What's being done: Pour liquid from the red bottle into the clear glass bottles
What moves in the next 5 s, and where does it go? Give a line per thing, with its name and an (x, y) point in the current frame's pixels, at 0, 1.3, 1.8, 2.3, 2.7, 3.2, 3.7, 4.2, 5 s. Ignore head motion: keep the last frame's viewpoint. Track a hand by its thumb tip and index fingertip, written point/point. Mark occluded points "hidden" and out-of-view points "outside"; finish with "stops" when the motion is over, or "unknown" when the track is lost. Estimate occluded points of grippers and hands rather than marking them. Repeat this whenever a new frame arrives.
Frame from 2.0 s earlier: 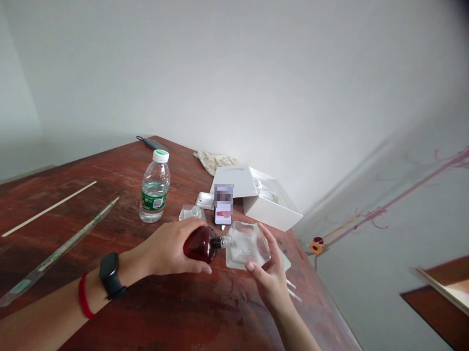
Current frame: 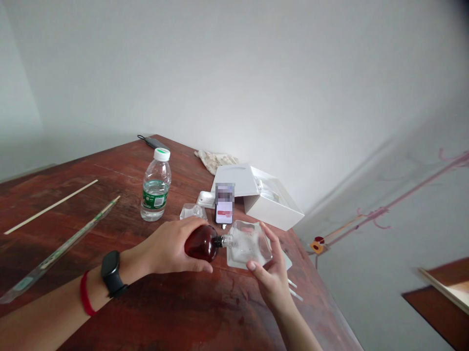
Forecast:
left hand: (216, 274)/(209, 233) (215, 272)/(209, 232) (214, 273)/(208, 231) (215, 268)/(208, 230) (217, 271)/(212, 230) (219, 272)/(214, 234) (219, 274)/(217, 233) (220, 281)/(218, 236) (221, 281)/(221, 238)
right hand: (246, 260)/(258, 224) (246, 261)/(257, 225) (245, 260)/(257, 224) (247, 250)/(255, 219) (249, 250)/(257, 218) (251, 251)/(257, 215) (251, 253)/(257, 217) (253, 258)/(258, 217) (255, 260)/(260, 217)

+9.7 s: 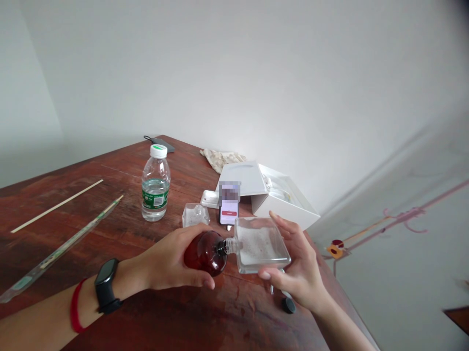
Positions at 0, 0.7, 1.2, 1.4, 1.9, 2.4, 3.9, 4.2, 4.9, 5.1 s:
left hand: (221, 293)/(223, 241) (220, 297)/(223, 242) (219, 297)/(224, 242) (219, 296)/(225, 241) (220, 298)/(223, 241) (220, 300)/(223, 242) (220, 301)/(221, 245) (219, 303)/(221, 244) (215, 301)/(220, 242) (212, 300)/(219, 243)

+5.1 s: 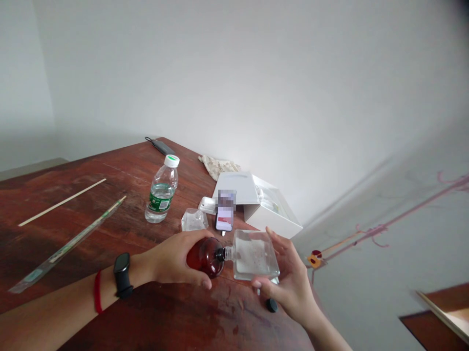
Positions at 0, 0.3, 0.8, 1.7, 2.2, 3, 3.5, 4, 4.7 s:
dark red round bottle: (206, 256) (204, 253) (202, 250) stops
square clear glass bottle: (254, 254) (250, 252) (247, 246) (245, 243) (245, 243) (244, 241) (243, 241) (241, 239) (240, 238)
left hand: (214, 294)/(218, 247) (212, 288)/(216, 248) (209, 282)/(214, 247) stops
right hand: (252, 283)/(265, 231) (247, 275)/(261, 230) (242, 267)/(257, 224) (240, 261)/(253, 219) (241, 262)/(253, 219) (240, 262)/(252, 218) (241, 262)/(251, 218) (239, 261)/(248, 215) (239, 260)/(245, 214)

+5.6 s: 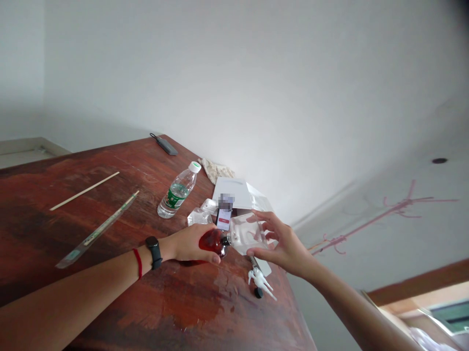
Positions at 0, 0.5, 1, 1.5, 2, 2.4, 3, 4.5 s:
square clear glass bottle: (247, 233) (247, 233) (246, 233) (246, 232) (245, 232) (245, 232) (251, 237) (236, 243)
left hand: (221, 267)/(221, 243) (220, 267)/(220, 243) (220, 267)/(221, 243) (220, 267)/(220, 243) (221, 267)/(221, 243) (221, 268)/(221, 243) (220, 264)/(222, 241) (224, 253)/(221, 236)
right hand: (247, 251)/(249, 215) (247, 250)/(248, 215) (247, 250)/(247, 215) (247, 249)/(246, 213) (247, 248)/(244, 213) (247, 249)/(244, 213) (248, 251)/(258, 220) (230, 250)/(236, 235)

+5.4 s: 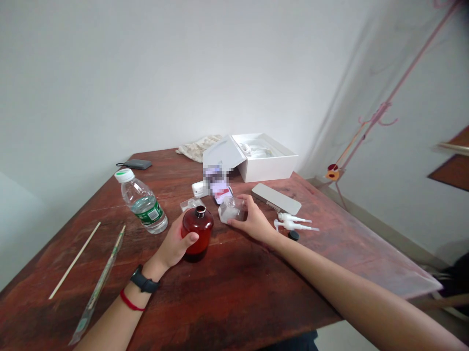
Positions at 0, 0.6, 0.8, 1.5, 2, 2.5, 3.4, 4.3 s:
right hand: (228, 223)/(236, 200) (233, 209)/(240, 192) (240, 206)/(238, 204) (233, 231)/(227, 239) (222, 241)/(237, 263) (220, 246)/(231, 263) (219, 243)/(232, 261) (229, 264)/(224, 277)

